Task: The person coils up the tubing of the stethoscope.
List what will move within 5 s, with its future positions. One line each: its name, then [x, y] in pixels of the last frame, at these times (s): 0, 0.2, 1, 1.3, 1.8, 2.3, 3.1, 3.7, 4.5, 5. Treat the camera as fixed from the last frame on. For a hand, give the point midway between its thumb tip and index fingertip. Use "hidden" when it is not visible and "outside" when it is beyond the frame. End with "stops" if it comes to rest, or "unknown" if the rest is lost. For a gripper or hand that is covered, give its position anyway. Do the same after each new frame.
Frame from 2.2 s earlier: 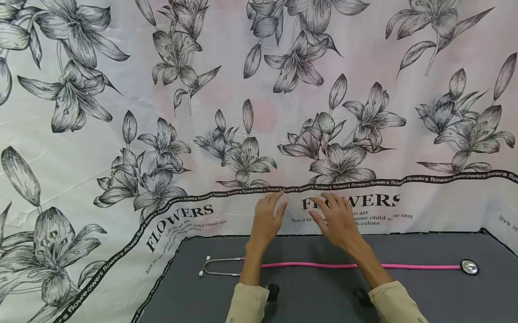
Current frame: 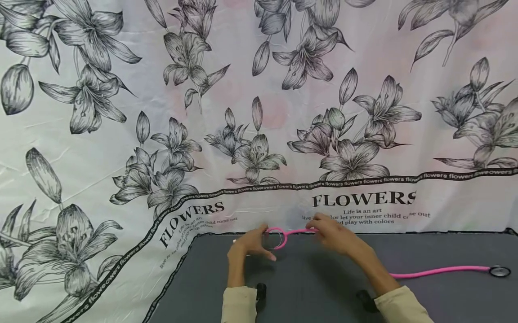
pink stethoscope: [312, 231] [326, 219] [359, 189] [353, 191] [342, 213] [332, 230] [330, 227] [333, 223] [337, 219] [318, 200]
left hand: [276, 244] [284, 231] [316, 204] [312, 203] [310, 203] [311, 207] [329, 220] [330, 219] [331, 214] [313, 197]
right hand: [313, 229] [327, 218] [366, 190] [362, 194] [354, 216] [340, 228] [322, 221] [331, 212] [333, 210] [324, 220]

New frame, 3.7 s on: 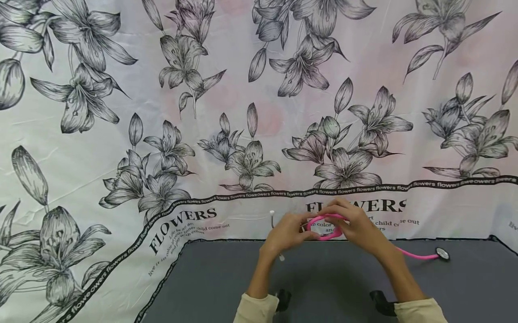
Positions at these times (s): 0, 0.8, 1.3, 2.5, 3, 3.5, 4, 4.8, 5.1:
pink stethoscope: [327, 230] [331, 225] [312, 206] [323, 224] [336, 226] [333, 225] [338, 225] [311, 200] [302, 198]
left hand: [324, 225] [325, 220] [307, 203] [319, 222] [331, 223] [332, 219] [332, 218] [302, 194] [295, 191]
right hand: [325, 218] [327, 217] [318, 226] [330, 216] [337, 207] [335, 206] [343, 203] [322, 220] [313, 227]

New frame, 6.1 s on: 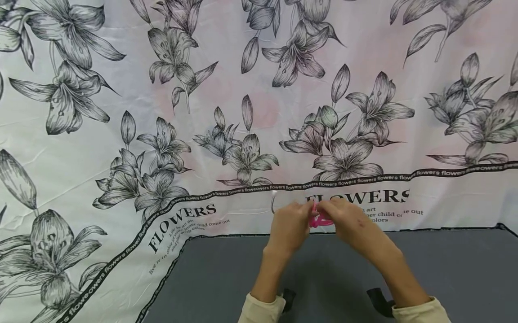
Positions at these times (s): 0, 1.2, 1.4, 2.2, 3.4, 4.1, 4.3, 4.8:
pink stethoscope: [319, 216] [323, 212] [313, 201] [303, 194] [311, 191] [313, 190] [319, 193] [325, 196]
left hand: [317, 209] [316, 206] [305, 195] [296, 189] [309, 188] [311, 188] [316, 190] [323, 195]
right hand: [324, 214] [337, 212] [329, 216] [309, 234] [321, 186] [323, 185] [329, 180] [331, 188]

